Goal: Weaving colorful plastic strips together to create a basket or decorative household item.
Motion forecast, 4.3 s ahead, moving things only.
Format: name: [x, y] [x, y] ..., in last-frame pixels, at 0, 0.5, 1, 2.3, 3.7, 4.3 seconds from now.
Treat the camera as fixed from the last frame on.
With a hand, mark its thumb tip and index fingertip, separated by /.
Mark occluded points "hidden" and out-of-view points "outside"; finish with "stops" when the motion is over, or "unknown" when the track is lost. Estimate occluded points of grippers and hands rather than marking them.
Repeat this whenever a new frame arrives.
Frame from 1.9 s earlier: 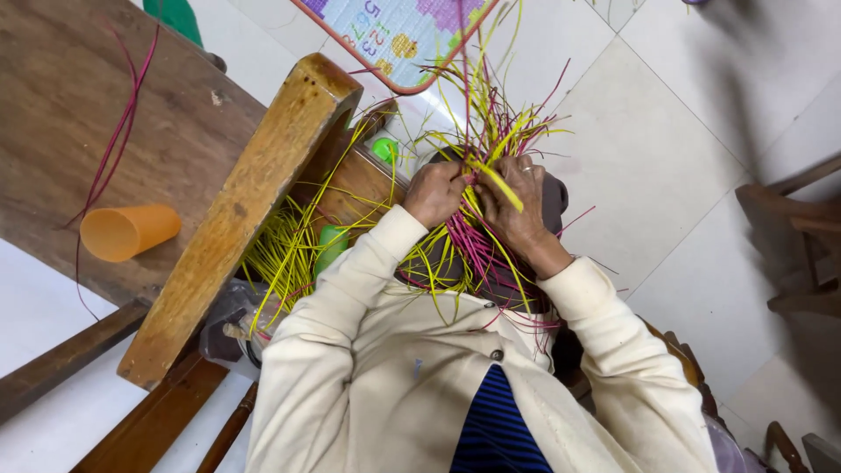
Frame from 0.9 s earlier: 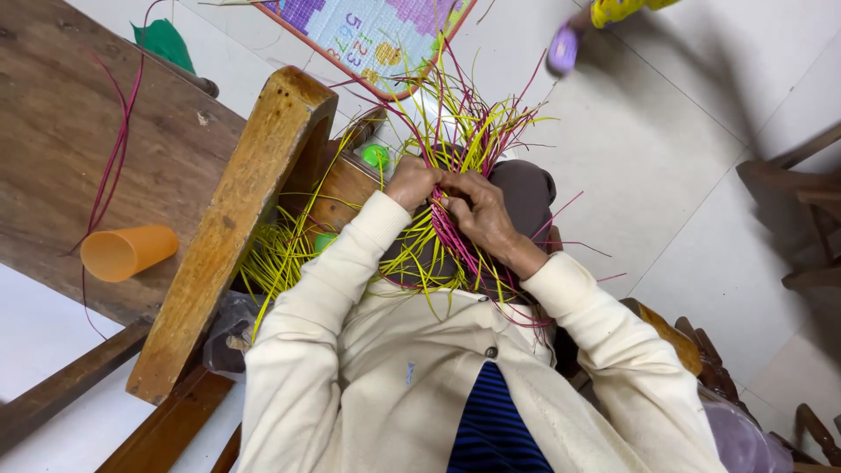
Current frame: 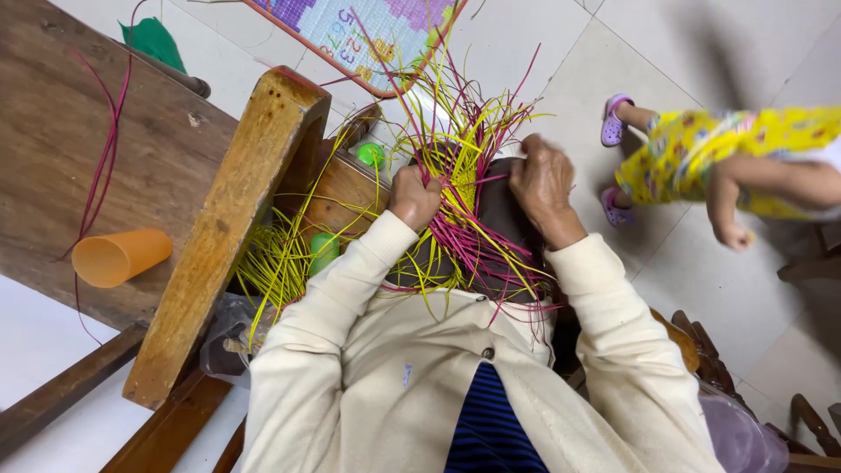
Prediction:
left hand: [442, 181]/[439, 194] [441, 179]/[440, 192] [436, 174]/[439, 180] [446, 192]/[451, 181] outside/[10, 211] [77, 198]/[71, 194]
right hand: [515, 159]/[512, 151] [457, 191]/[456, 188] [462, 189]/[456, 197] [458, 193]/[451, 199] [544, 147]/[539, 148] [524, 159]/[523, 161]

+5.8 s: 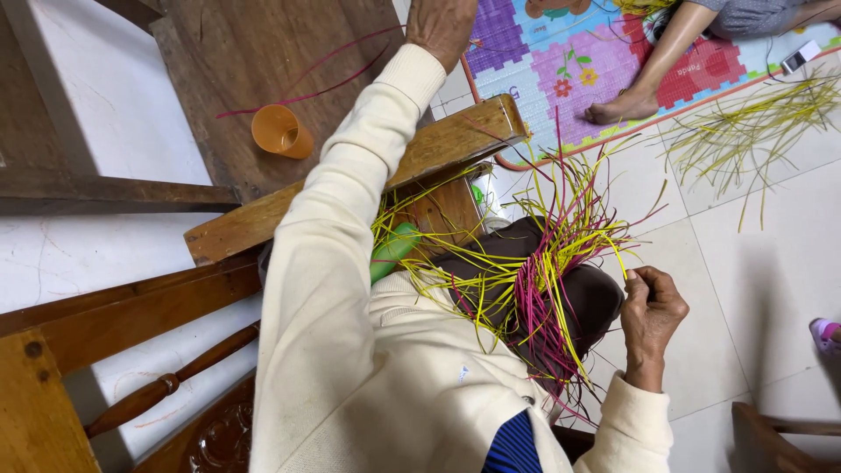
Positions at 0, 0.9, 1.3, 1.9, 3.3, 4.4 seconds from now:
single pink plastic strip: hidden [449, 243] [636, 269] [684, 261] [622, 306] [567, 320]
right hand: [634, 275]/[633, 275] [632, 282]/[623, 281] [711, 292]/[697, 300] [740, 308]/[725, 331] [753, 325]/[753, 315] [605, 290]/[607, 284]

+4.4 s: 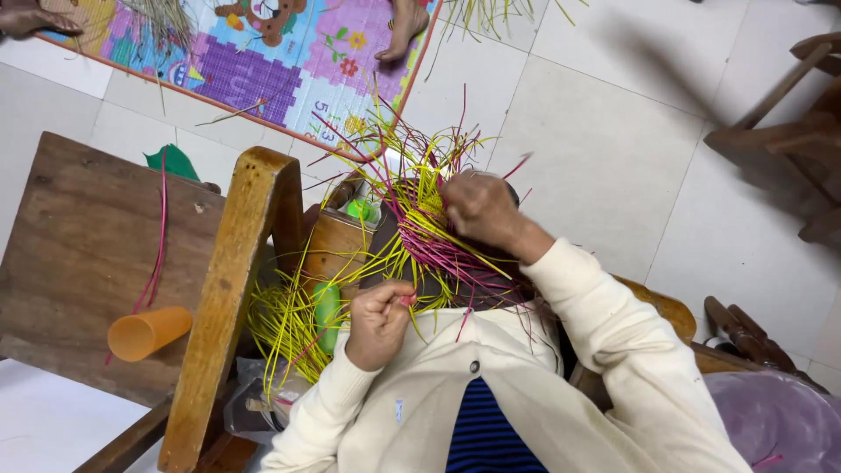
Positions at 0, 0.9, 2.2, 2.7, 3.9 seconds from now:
single pink plastic strip: [440, 256] [378, 207] [414, 243] [415, 244] [474, 222]
left hand: [404, 299]/[415, 299] [387, 214]/[388, 212] [413, 248]/[417, 250] [414, 243]/[418, 244] [416, 258]/[419, 253]
right hand: [451, 204]/[448, 199] [426, 215]/[424, 216] [417, 246]/[408, 244] [416, 244]/[410, 240] [424, 253]/[424, 248]

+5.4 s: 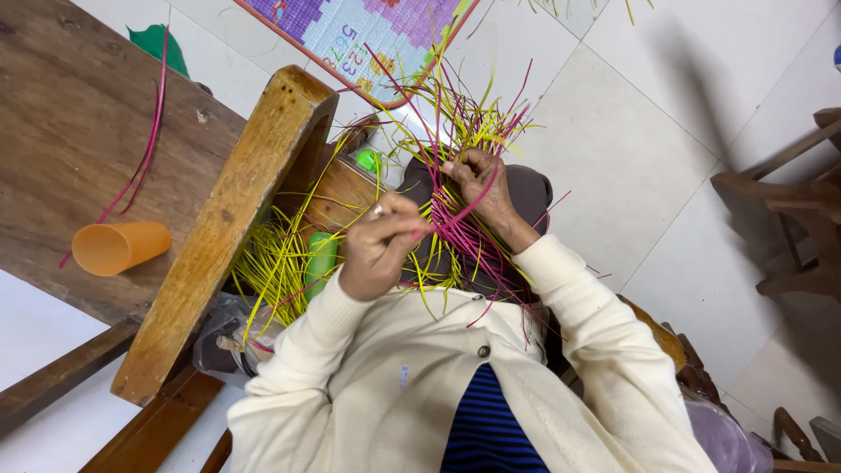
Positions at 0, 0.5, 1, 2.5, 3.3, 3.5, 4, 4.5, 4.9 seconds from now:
single pink plastic strip: [470, 208] [474, 211] [446, 177] hidden hidden hidden hidden hidden hidden
left hand: [425, 228]/[433, 227] [443, 187]/[439, 187] [446, 177]/[444, 165] [439, 181]/[436, 194] [441, 178]/[437, 186] [437, 177]/[432, 185] [437, 183]/[438, 192] stops
right hand: [443, 168]/[449, 172] [465, 202]/[453, 208] [517, 222]/[480, 182] [464, 200]/[467, 208] [443, 206]/[431, 192] [452, 199]/[446, 195] [540, 153]/[539, 151] [450, 194]/[448, 186] [452, 199]/[445, 194]

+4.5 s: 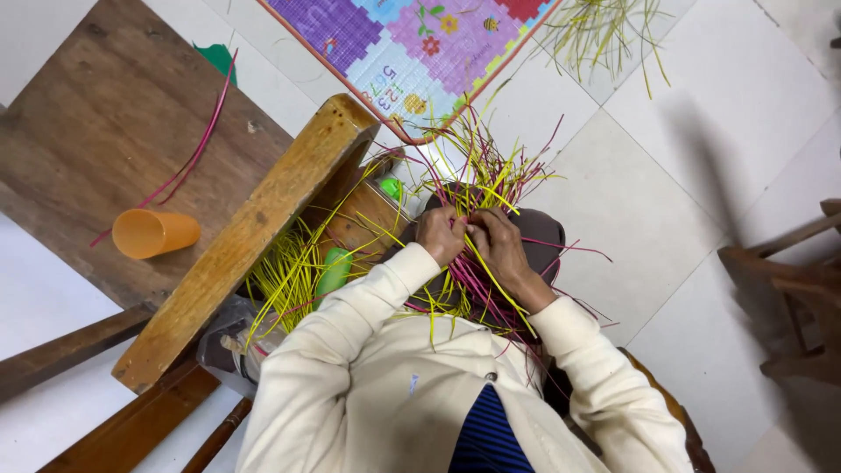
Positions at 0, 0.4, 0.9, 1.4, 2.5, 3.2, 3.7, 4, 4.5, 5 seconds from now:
left hand: [462, 220]/[459, 227] [461, 217]/[457, 226] [433, 166]/[438, 169] [442, 191]/[430, 158] [459, 196]/[476, 194] [458, 209]/[449, 209] [440, 227]/[443, 224] [449, 214]/[441, 222] [460, 224]/[458, 226] [457, 227]/[455, 230]

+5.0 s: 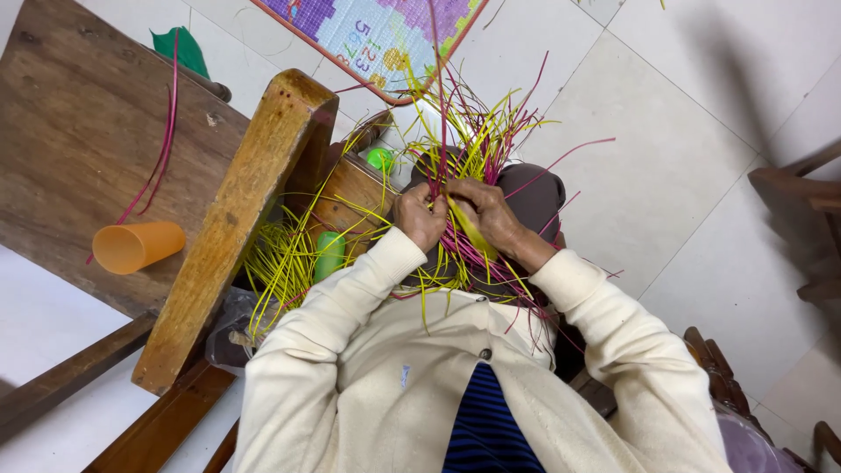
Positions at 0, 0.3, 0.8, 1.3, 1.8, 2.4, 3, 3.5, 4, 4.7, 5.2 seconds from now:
left hand: [441, 198]/[440, 202] [438, 195]/[446, 198] [440, 192]/[445, 194] [438, 196]/[440, 201] [434, 187]/[436, 198] [435, 202]/[442, 209] [430, 206]/[431, 211] [435, 204]/[447, 203] [445, 208]/[441, 213] [440, 197]/[441, 204] [435, 181]/[434, 181]
right hand: [450, 198]/[441, 186] [457, 211]/[444, 205] [458, 187]/[455, 196] [458, 145]/[438, 154] [452, 200]/[444, 192] [450, 201]/[441, 196] [435, 190]/[431, 190] [443, 214]/[441, 218] [455, 199]/[449, 200] [454, 222]/[448, 220] [456, 223]/[456, 223]

